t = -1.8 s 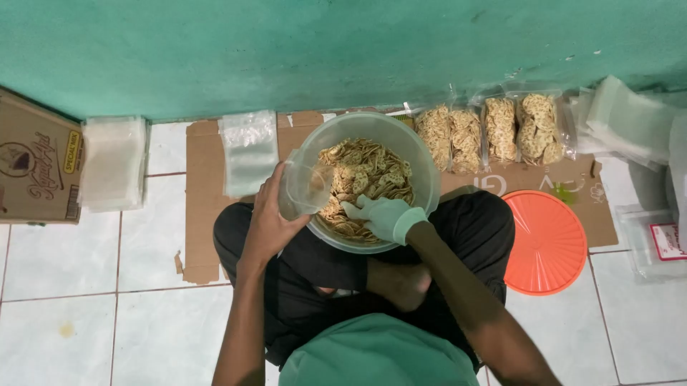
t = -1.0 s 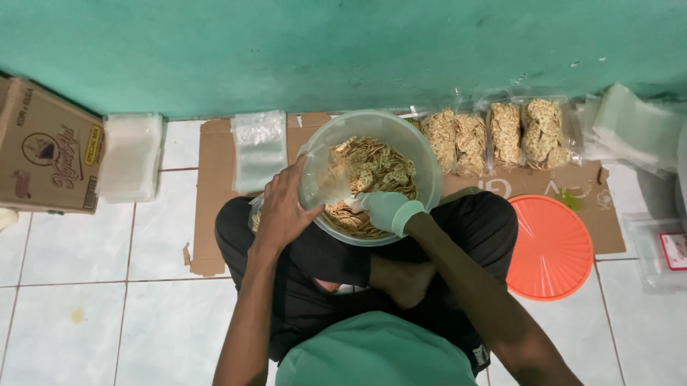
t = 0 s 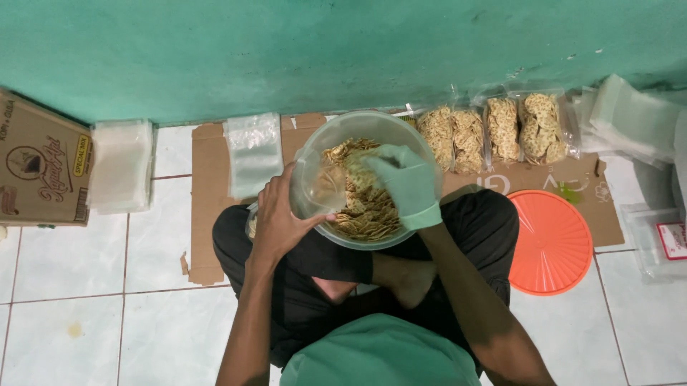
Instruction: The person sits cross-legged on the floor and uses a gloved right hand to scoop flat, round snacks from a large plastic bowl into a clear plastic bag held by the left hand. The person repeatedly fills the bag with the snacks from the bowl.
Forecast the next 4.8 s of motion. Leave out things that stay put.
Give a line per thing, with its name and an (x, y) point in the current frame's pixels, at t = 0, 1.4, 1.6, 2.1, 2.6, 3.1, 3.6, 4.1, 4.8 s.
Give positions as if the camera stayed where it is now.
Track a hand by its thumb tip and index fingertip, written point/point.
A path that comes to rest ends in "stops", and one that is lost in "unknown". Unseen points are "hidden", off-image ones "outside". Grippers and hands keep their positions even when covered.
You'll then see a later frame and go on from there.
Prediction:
clear plastic bag: (308, 189) (304, 198) (306, 201) (286, 199) (304, 199) stops
handful of flat round chips: hidden (347, 174) (323, 199) hidden hidden hidden hidden hidden hidden
left hand: (336, 220)/(295, 163) (321, 226)/(295, 175) (326, 225)/(298, 175) (312, 217)/(273, 167) (318, 220)/(297, 176) (320, 217)/(295, 177) (322, 218)/(296, 176) (321, 219)/(297, 175) (317, 221)/(298, 175)
right hand: (365, 158)/(378, 149) (359, 176)/(360, 155) (340, 197)/(334, 176) (356, 177)/(351, 171) (331, 211)/(342, 212) (322, 226)/(341, 217) (335, 213)/(347, 210) (346, 189)/(349, 181) (356, 159)/(345, 154)

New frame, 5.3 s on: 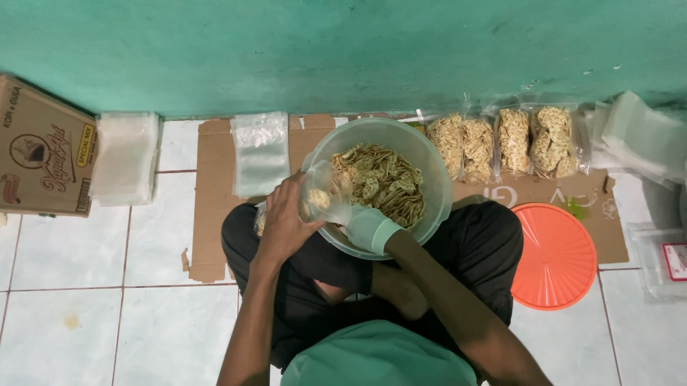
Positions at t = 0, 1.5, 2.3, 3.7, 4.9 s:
clear plastic bag: (313, 199) (316, 198) (314, 196) (288, 201) (315, 194)
left hand: (326, 222)/(310, 174) (326, 221)/(309, 173) (327, 218)/(309, 169) (310, 214)/(277, 171) (336, 224)/(308, 166)
right hand: (337, 225)/(346, 223) (356, 193)/(357, 193) (343, 181)/(345, 169) (383, 193)/(387, 181) (365, 204)/(363, 198)

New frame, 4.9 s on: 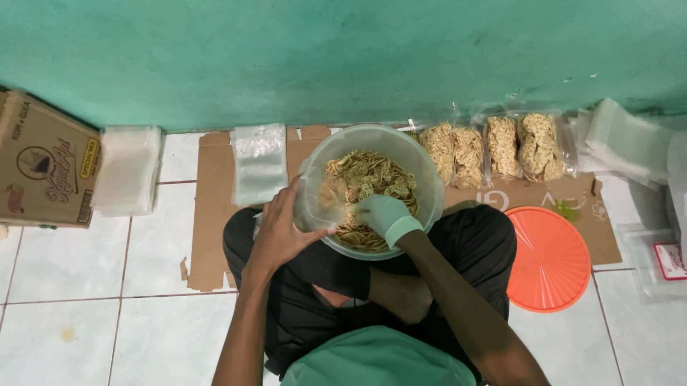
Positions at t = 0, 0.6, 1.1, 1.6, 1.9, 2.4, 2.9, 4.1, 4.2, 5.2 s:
left hand: (331, 232)/(302, 178) (326, 223)/(300, 172) (329, 218)/(306, 169) (318, 224)/(296, 180) (320, 226)/(297, 181) (316, 227)/(294, 182) (316, 231)/(294, 185) (330, 235)/(300, 176) (328, 233)/(303, 179) (325, 238)/(304, 182)
right hand: (359, 213)/(358, 207) (346, 193)/(346, 173) (386, 195)/(385, 188) (362, 220)/(382, 170) (360, 210)/(362, 188) (333, 204)/(338, 204) (329, 211)/(331, 212) (343, 181)/(339, 174) (366, 166)/(362, 162) (363, 223)/(373, 227)

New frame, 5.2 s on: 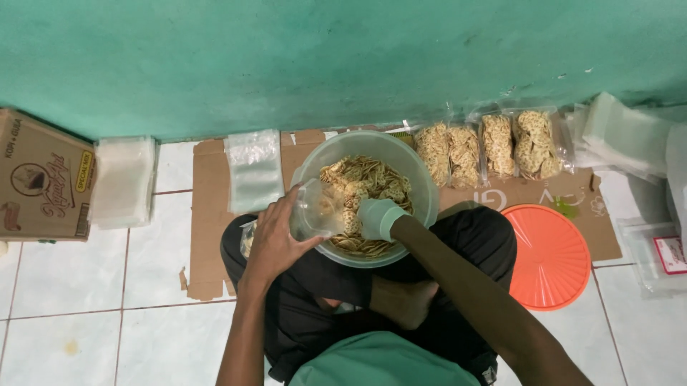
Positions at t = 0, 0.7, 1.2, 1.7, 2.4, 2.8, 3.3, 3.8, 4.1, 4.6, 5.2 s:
right hand: (361, 223)/(372, 226) (358, 210)/(367, 212) (366, 203)/(367, 192) (367, 206)/(370, 197) (360, 186)/(360, 177) (366, 209)/(369, 212) (348, 181)/(347, 171) (355, 194)/(356, 185) (357, 204)/(373, 215) (362, 202)/(357, 191) (356, 212)/(358, 206)

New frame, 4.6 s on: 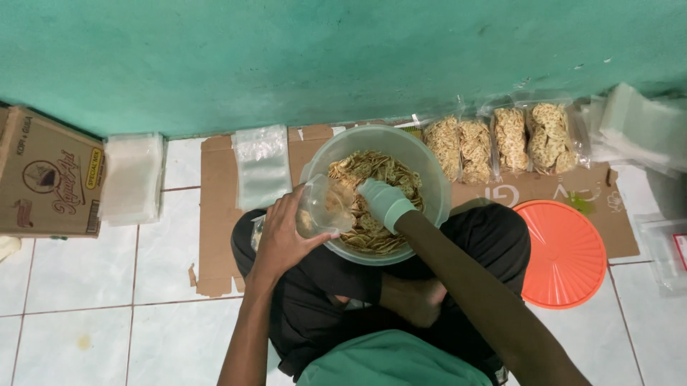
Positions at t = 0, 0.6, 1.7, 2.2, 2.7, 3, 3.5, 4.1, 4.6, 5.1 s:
handful of flat round chips: hidden hidden hidden hidden (350, 201) (362, 189) (340, 197) hidden hidden hidden
right hand: (369, 201)/(364, 190) (363, 211)/(365, 205) (366, 201)/(368, 206) (362, 189)/(363, 186) (346, 196)/(351, 184) (362, 179)/(360, 167) (343, 186)/(337, 172) (360, 210)/(358, 205) (356, 202)/(363, 209) (366, 167)/(369, 158)

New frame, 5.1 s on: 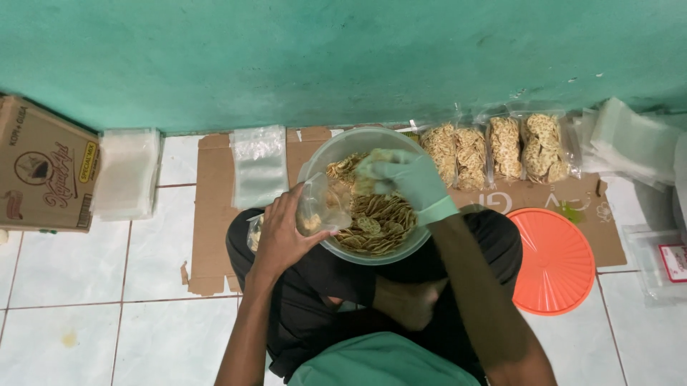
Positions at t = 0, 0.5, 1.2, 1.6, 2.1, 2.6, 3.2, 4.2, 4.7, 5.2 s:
handful of flat round chips: hidden hidden hidden hidden hidden hidden (374, 198) (334, 199) (313, 213) (313, 214)
right hand: (365, 167)/(368, 159) (350, 188)/(349, 186) (367, 199)/(368, 197) (365, 217)/(365, 204) (367, 214)/(364, 206) (371, 212)/(367, 205) (372, 193)/(379, 183) (340, 193)/(341, 183) (370, 186)/(363, 181) (388, 208)/(384, 206)

